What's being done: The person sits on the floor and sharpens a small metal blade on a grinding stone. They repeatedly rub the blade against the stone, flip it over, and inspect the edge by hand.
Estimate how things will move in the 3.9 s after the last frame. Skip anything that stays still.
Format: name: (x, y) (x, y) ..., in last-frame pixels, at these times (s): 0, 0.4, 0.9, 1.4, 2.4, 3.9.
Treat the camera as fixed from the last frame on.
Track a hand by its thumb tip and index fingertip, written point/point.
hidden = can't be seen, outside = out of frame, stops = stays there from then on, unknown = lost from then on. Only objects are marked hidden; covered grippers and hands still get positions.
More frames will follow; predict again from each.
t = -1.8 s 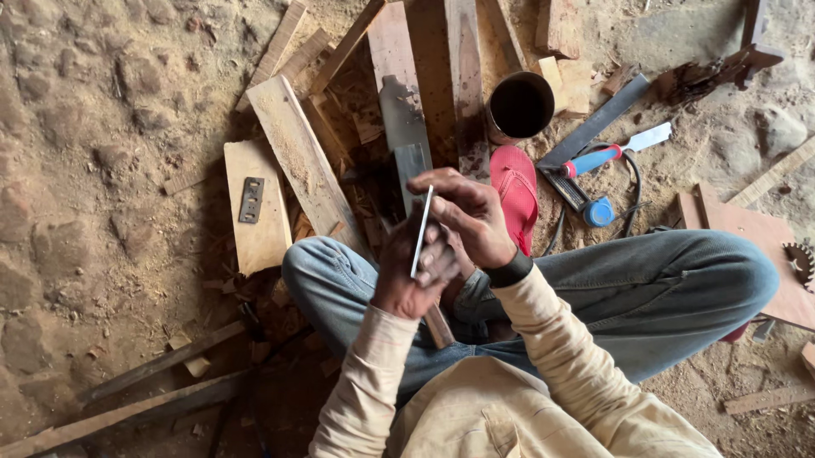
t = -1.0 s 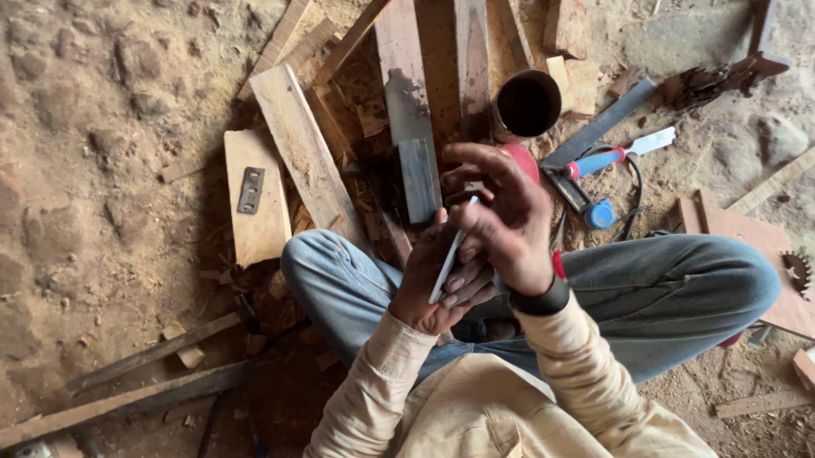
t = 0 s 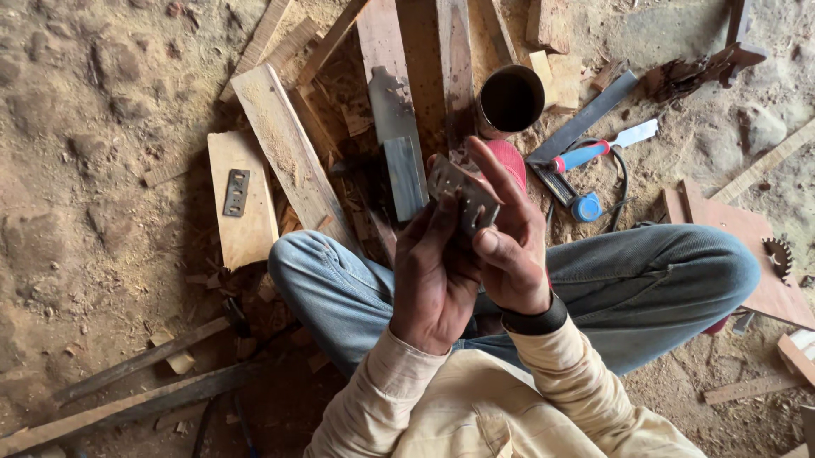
small slotted steel planer blade: (462, 195) (470, 195) (468, 193) (384, 190) (390, 202) (395, 187)
left hand: (440, 206)/(456, 190) (445, 207)/(463, 193) (444, 208)/(457, 191) (388, 174)/(385, 183) (387, 186)/(380, 195) (396, 185)/(384, 192)
right hand: (485, 243)/(475, 146) (485, 248)/(492, 138) (481, 244)/(490, 134) (412, 250)/(421, 198) (383, 254)/(393, 221) (373, 246)/(397, 188)

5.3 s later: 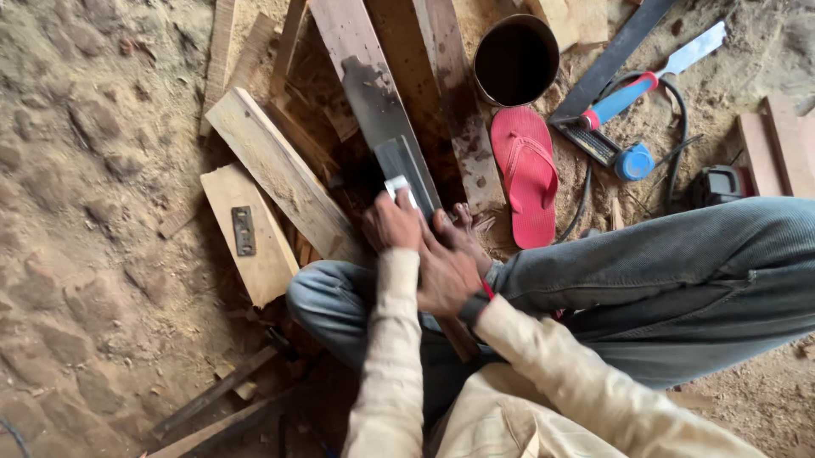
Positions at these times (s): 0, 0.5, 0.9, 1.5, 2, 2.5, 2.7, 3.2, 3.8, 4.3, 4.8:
small slotted steel planer blade: (402, 200) (390, 180) (404, 205) (385, 149) (387, 171) (400, 201) (385, 156) (382, 147) (403, 204) (321, 121) (337, 205)
left hand: (403, 178)/(395, 188) (394, 171)/(386, 179) (399, 177)/(393, 190) (392, 153)/(383, 168) (394, 166)/(383, 175) (402, 175)/(398, 183) (389, 156)/(379, 169) (392, 151)/(379, 165) (403, 179)/(394, 189) (307, 96)/(315, 111) (315, 179)/(326, 192)
right hand: (380, 284)/(393, 206) (376, 276)/(382, 208) (386, 285)/(397, 216) (383, 264)/(396, 204) (382, 267)/(395, 194) (387, 287)/(402, 209) (380, 261)/(393, 204) (379, 258)/(390, 201) (395, 283)/(400, 216) (384, 210)/(405, 132) (412, 181)/(409, 134)

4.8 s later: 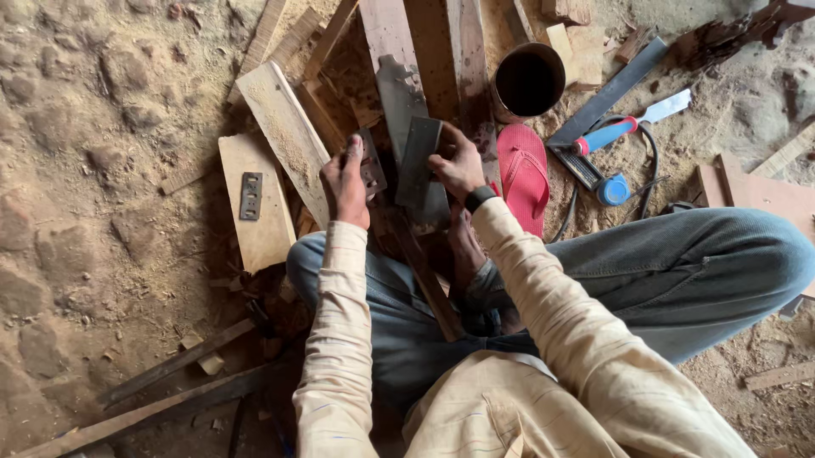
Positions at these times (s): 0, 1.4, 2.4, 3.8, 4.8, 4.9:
small slotted steel planer blade: (367, 163) (415, 172) (405, 130) (414, 145) (420, 177) (420, 189)
gray rectangular sharpening stone: (418, 163) (431, 149) stops
left hand: (355, 134)/(359, 151) (415, 157)/(406, 164) (410, 140)/(400, 151) (420, 153)/(412, 161) (421, 164)/(412, 172) (424, 181)/(416, 191)
right hand: (433, 155)/(436, 118) (409, 237)/(412, 190) (386, 218)/(409, 174) (395, 233)/(402, 186) (396, 243)/(407, 181) (398, 251)/(411, 194)

